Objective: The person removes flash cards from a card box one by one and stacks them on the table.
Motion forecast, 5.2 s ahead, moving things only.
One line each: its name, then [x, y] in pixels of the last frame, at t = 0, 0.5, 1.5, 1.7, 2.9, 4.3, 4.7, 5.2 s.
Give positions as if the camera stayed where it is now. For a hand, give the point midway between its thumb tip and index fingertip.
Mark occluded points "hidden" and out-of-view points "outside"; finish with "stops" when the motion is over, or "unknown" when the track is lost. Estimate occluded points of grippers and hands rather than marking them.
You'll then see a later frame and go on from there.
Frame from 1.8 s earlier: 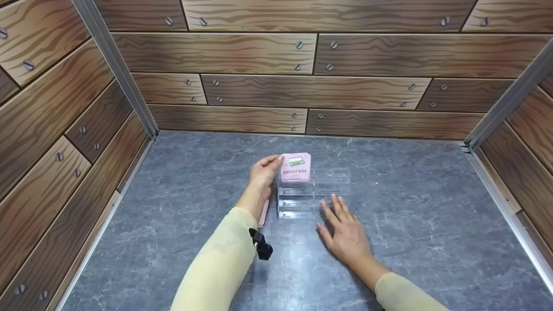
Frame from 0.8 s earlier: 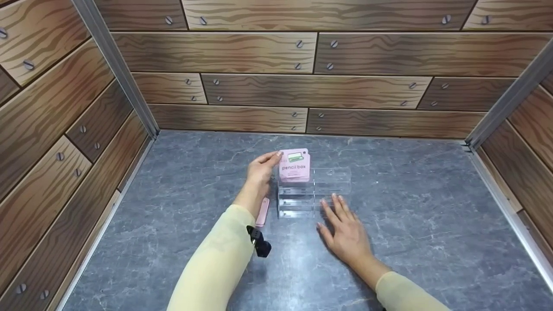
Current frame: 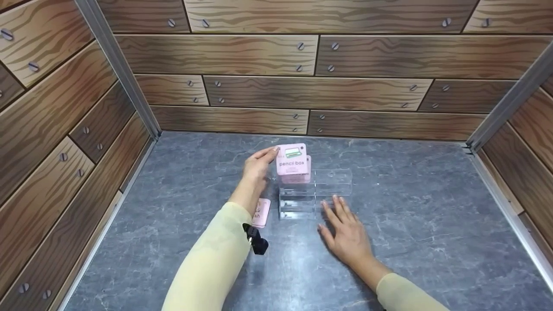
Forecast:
pink pencil box flash card: [292, 159] [284, 156] [266, 162] [262, 165] [254, 177] [254, 194] [254, 199] [254, 203]
left hand: [286, 154] [278, 150] [261, 155] [257, 158] [251, 168] [252, 182] [251, 186] [251, 191]

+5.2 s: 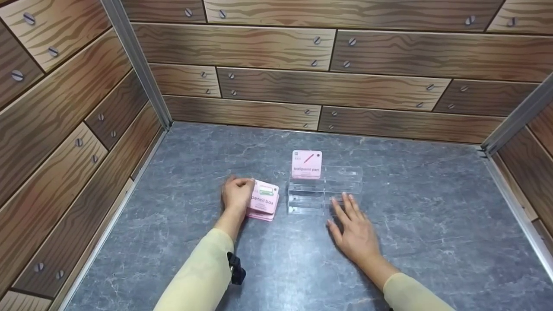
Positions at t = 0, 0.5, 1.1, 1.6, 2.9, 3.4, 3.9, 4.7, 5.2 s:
left hand: [260, 184] [261, 188] [260, 190] [261, 191] [257, 177] [267, 159] [284, 153] [302, 158] [305, 160]

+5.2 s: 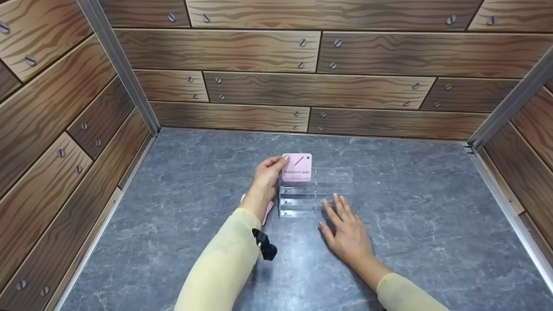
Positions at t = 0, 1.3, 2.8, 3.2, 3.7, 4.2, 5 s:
pink ballpoint pen flash card: [296, 167] [295, 166] [287, 157] [280, 157] [273, 159] [263, 164] [258, 174]
left hand: [295, 162] [293, 160] [282, 152] [274, 151] [268, 153] [258, 159] [254, 168]

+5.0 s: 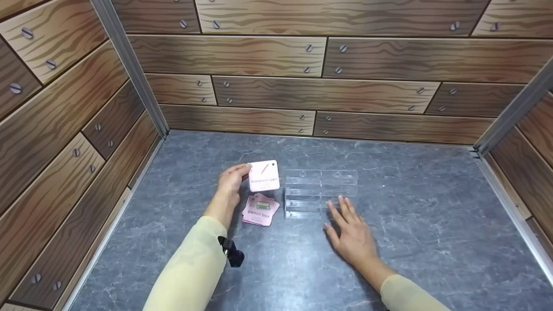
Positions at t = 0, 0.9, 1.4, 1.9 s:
pink ballpoint pen flash card: [264, 175] [259, 193] [260, 202] [260, 206]
left hand: [260, 170] [257, 184] [259, 192] [258, 195]

